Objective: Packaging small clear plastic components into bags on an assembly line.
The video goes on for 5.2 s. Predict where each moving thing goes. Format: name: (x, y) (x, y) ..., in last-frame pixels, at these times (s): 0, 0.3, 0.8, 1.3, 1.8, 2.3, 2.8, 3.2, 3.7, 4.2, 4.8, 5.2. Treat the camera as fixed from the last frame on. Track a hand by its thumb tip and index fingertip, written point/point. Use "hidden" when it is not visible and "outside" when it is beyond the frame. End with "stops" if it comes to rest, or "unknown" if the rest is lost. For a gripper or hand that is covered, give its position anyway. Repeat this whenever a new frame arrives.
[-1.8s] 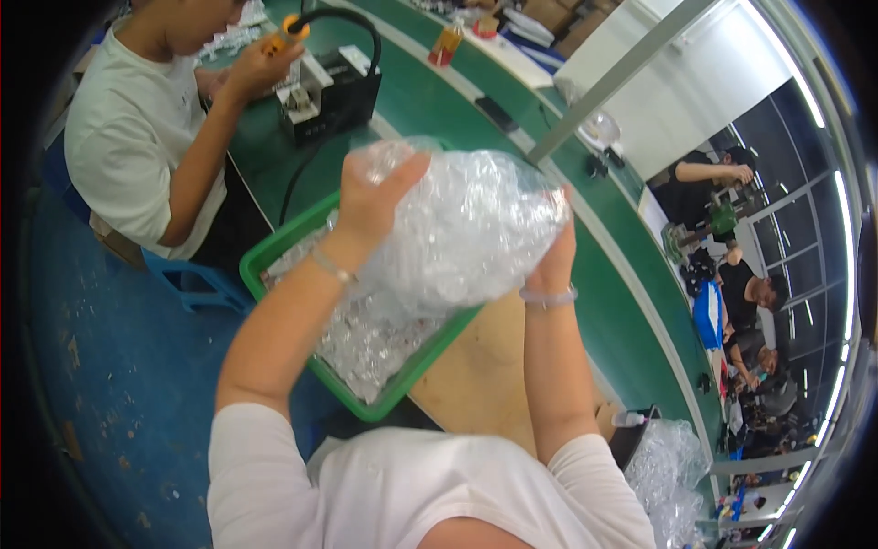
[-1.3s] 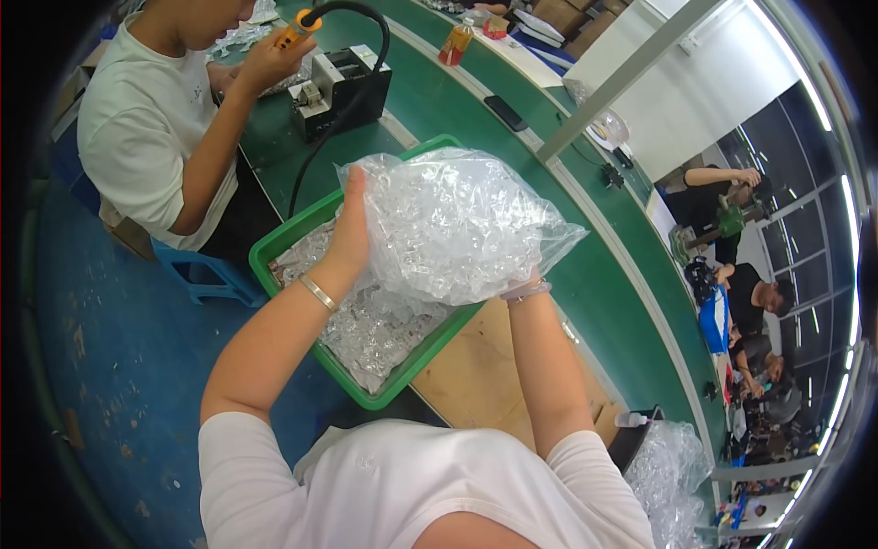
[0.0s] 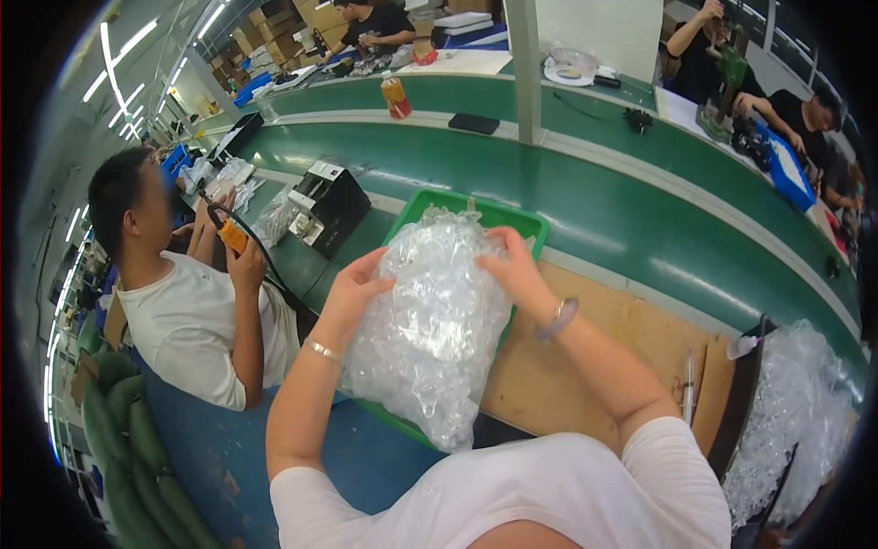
clear plastic bag of transparent components: (429, 324) (424, 333) (430, 336) (432, 336) (430, 341) (431, 338) (429, 327) (432, 236) (423, 249) (429, 249) (465, 235) (424, 238)
left hand: (392, 275)/(387, 249) (400, 238)/(415, 248) (420, 270)/(406, 249) (411, 258)/(398, 249) (411, 260)/(405, 249) (361, 390)/(343, 354) (349, 353)/(334, 360) (366, 178)/(330, 200) (333, 184)/(305, 218) (331, 192)/(328, 236) (383, 204)/(410, 195) (332, 207)/(356, 196)
right hand: (474, 254)/(483, 239) (438, 245)/(445, 246) (448, 259)/(455, 257) (437, 244)/(441, 231) (431, 238)/(425, 227) (456, 278)/(456, 243) (451, 421)/(429, 401) (516, 190)/(496, 186) (506, 157)/(493, 171) (510, 155)/(495, 165) (533, 161)/(515, 177) (516, 134)/(493, 165)

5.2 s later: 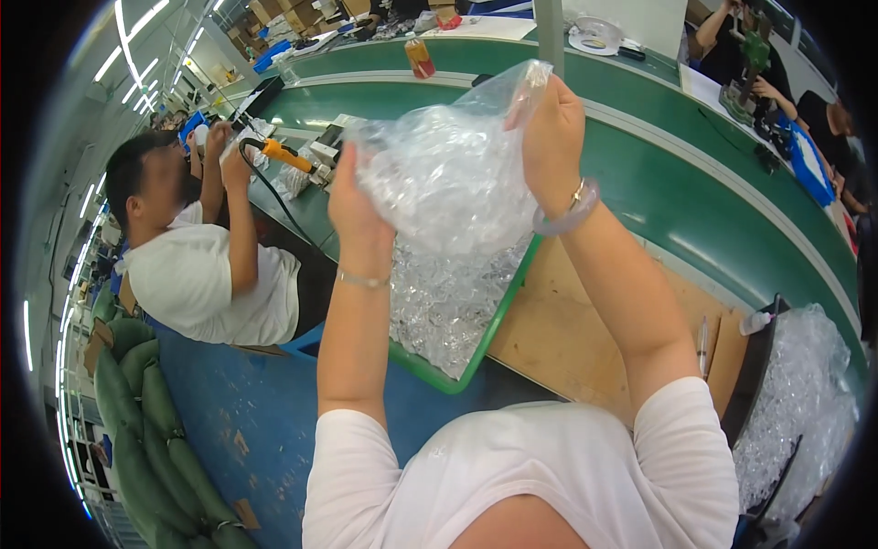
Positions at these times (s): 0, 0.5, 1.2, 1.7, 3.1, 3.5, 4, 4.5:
clear plastic bag of transparent components: (446, 173) (475, 221) (469, 245) (481, 244) (473, 262) (456, 291) (439, 264) (454, 233)
left hand: (355, 144)/(379, 135) (378, 214)/(399, 203) (422, 214)/(445, 195) (431, 217)/(443, 193) (447, 192)/(440, 184) (438, 234)/(434, 204) (427, 210)/(418, 190) (461, 233)/(456, 203)
right hand: (538, 75)/(515, 104) (559, 165)/(532, 155) (520, 164)/(504, 154) (498, 186)/(489, 178) (524, 171)/(533, 149) (462, 177)/(468, 181) (448, 153)/(451, 161) (459, 171)/(459, 166)

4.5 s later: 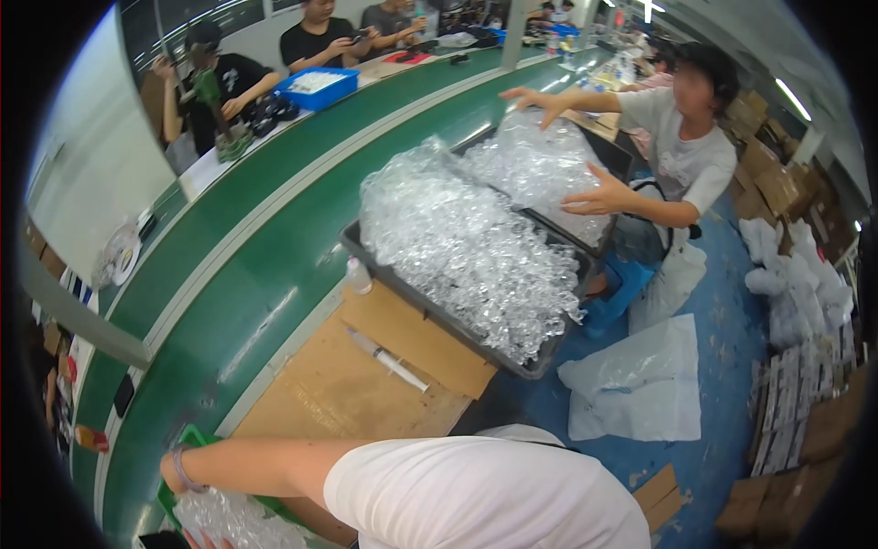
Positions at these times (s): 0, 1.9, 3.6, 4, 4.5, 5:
clear plastic bag of transparent components: (233, 523) (252, 545) (207, 505) (238, 535) (187, 545) (160, 501)
left hand: (224, 538)/(201, 526) outside outside outside outside outside
right hand: (184, 483)/(180, 477) (184, 492)/(193, 491) outside outside (165, 537)/(144, 514) (108, 434)/(130, 443)

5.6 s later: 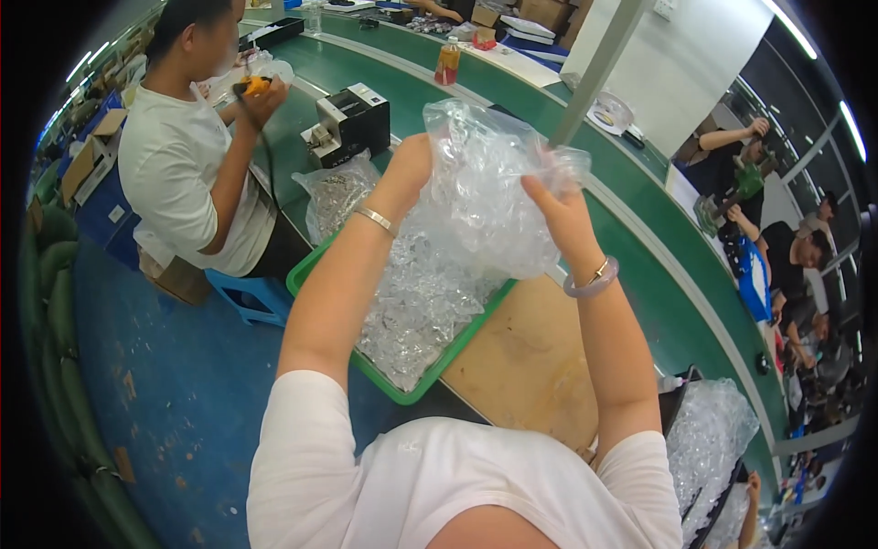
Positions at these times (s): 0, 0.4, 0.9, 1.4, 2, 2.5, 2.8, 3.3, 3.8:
clear plastic bag of transparent components: (491, 192) (497, 200) (480, 212) (480, 228) (471, 246) (468, 259) (448, 247) (438, 269) (434, 276)
left hand: (442, 137)/(453, 145) (462, 126)/(475, 133) (451, 131)/(456, 150) (435, 166)/(440, 184) (443, 247)/(438, 231) (429, 231)/(420, 229) (407, 222)/(402, 224) (411, 210)/(401, 195) (428, 217)/(425, 185)
right hand: (542, 167)/(538, 155) (558, 163)/(545, 170) (537, 167)/(522, 173) (517, 211)/(508, 205) (516, 180)/(501, 188) (506, 184)/(511, 189) (525, 169)/(533, 181) (486, 194)/(500, 201) (465, 182)/(477, 180)

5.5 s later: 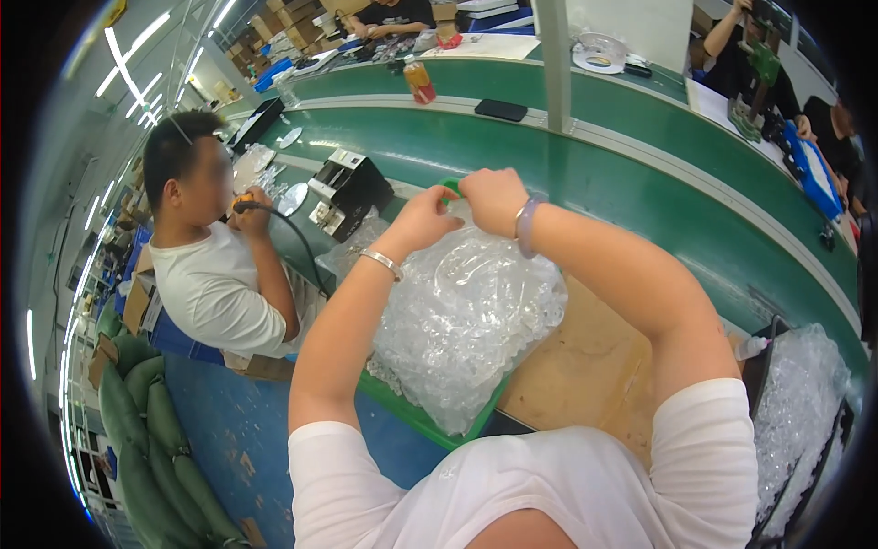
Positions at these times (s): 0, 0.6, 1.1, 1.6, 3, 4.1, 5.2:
clear plastic bag of transparent components: (460, 313) (448, 327) (441, 324) (445, 318) (483, 242) (483, 269) (443, 293)
left hand: (460, 227)/(454, 211) (446, 229)/(450, 220) (459, 244)/(449, 223) (405, 289)/(406, 241) (361, 165)/(370, 159) (353, 231)/(360, 212) (348, 320)/(354, 313)
right hand: (477, 210)/(470, 205) (507, 298)/(496, 264) (509, 300)/(498, 277) (509, 319)/(511, 269) (456, 322)/(460, 306) (550, 322)/(558, 296) (474, 228)/(479, 210)

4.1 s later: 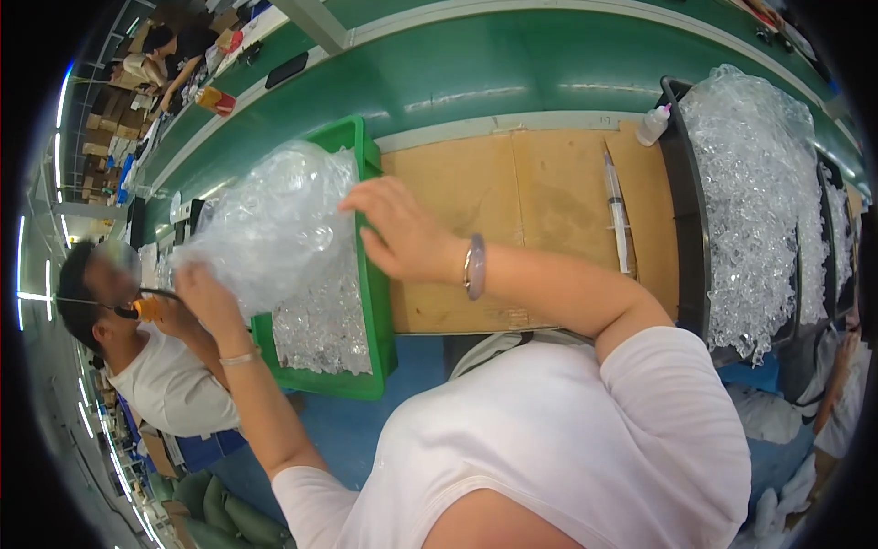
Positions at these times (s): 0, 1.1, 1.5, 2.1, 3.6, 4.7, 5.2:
clear plastic bag of transparent components: (274, 226) (279, 266) (254, 269) (268, 249) (258, 225) (299, 278) (304, 284)
left hand: (191, 268)/(188, 250) (236, 337)/(239, 327) (221, 308)/(222, 303) (212, 279)/(217, 271) (211, 237)/(220, 217) (237, 229)/(227, 212) (253, 220)/(250, 221)
right hand: (371, 228)/(349, 202) (270, 194)/(278, 172) (236, 181)/(248, 176) (265, 152)/(281, 151) (268, 182)/(249, 142) (328, 318)/(298, 315) (302, 204)/(287, 198)

